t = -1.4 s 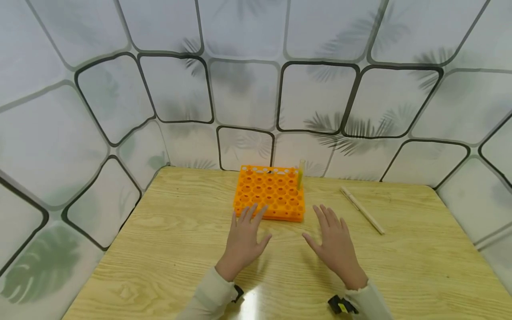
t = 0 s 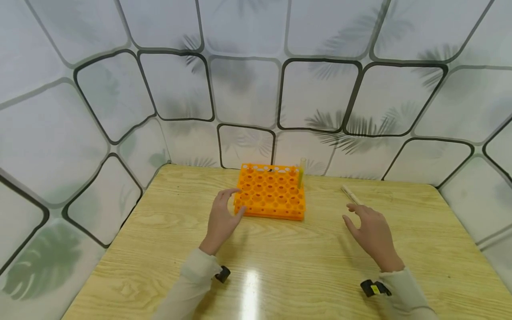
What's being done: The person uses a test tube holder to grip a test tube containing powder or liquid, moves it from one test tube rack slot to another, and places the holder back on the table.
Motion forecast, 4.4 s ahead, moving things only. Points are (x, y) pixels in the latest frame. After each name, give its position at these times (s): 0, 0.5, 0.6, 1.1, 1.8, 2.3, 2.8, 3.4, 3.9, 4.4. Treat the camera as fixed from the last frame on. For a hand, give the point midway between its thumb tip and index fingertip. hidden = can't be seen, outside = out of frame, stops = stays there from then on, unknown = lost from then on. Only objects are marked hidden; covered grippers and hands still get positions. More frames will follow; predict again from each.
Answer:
left hand: (243, 198) (233, 196) (233, 196) (234, 196) (238, 198) stops
right hand: (345, 212) (361, 213) (362, 213) (370, 213) (371, 211) (370, 211) (366, 213) (365, 211) stops

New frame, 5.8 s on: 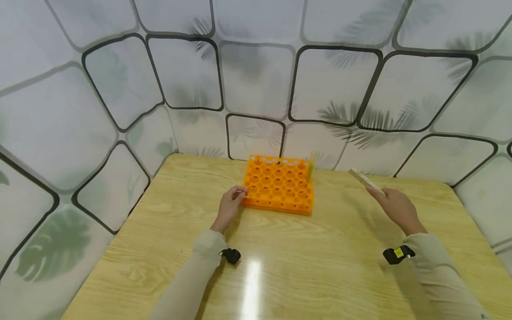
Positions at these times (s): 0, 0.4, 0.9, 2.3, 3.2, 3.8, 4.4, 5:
wooden test tube holder: (374, 187) (376, 185) (377, 186) (377, 176) (379, 167) (382, 160) (383, 156) (379, 153)
right hand: (372, 196) (379, 194) (378, 194) (374, 185) (383, 180) (384, 173) (385, 168) (383, 164)

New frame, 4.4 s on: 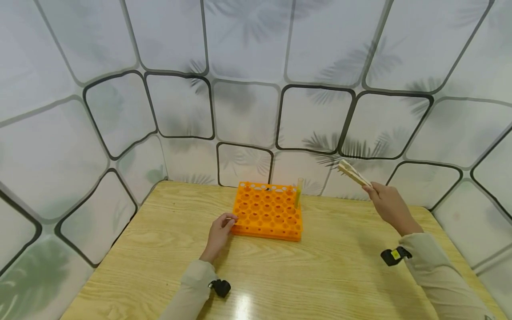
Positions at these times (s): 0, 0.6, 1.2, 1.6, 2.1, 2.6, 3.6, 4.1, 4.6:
wooden test tube holder: (363, 181) (359, 179) (352, 177) (346, 176) (337, 175) (332, 176) (325, 178) (322, 181) (321, 183)
right hand: (367, 193) (364, 189) (356, 187) (348, 186) (340, 185) (334, 185) (330, 187) (325, 189) (324, 192)

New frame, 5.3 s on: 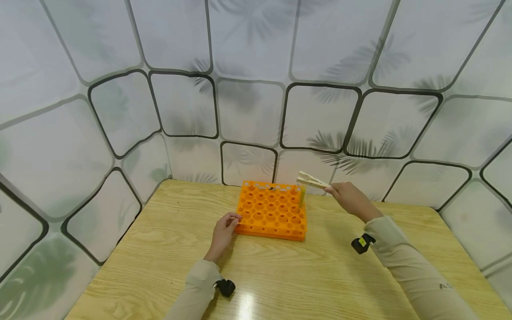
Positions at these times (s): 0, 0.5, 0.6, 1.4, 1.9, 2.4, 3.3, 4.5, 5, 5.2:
wooden test tube holder: (324, 186) (323, 187) (323, 187) (322, 190) (322, 191) (322, 192) (321, 195) (320, 198) stops
right hand: (324, 192) (323, 194) (323, 194) (322, 198) (323, 199) (322, 199) (322, 202) (321, 206) stops

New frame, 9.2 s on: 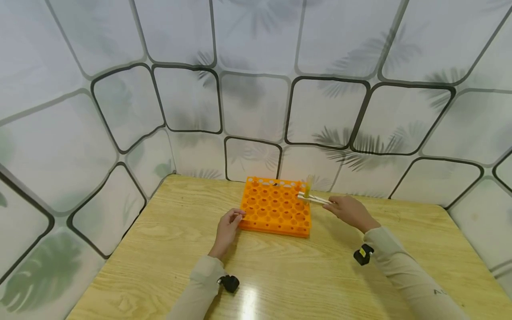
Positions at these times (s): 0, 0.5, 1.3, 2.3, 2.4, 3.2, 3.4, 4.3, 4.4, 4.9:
wooden test tube holder: (323, 201) (324, 201) (327, 197) (329, 191) (329, 190) (325, 187) (323, 187) (316, 187) (315, 186) (311, 188)
test tube with yellow contents: (307, 191) (308, 189) (310, 186) (312, 181) (312, 180) (308, 178) (306, 178) (298, 178) (298, 178) (294, 179)
right hand: (325, 208) (326, 207) (327, 204) (330, 198) (331, 198) (326, 193) (324, 193) (318, 193) (317, 194) (313, 194)

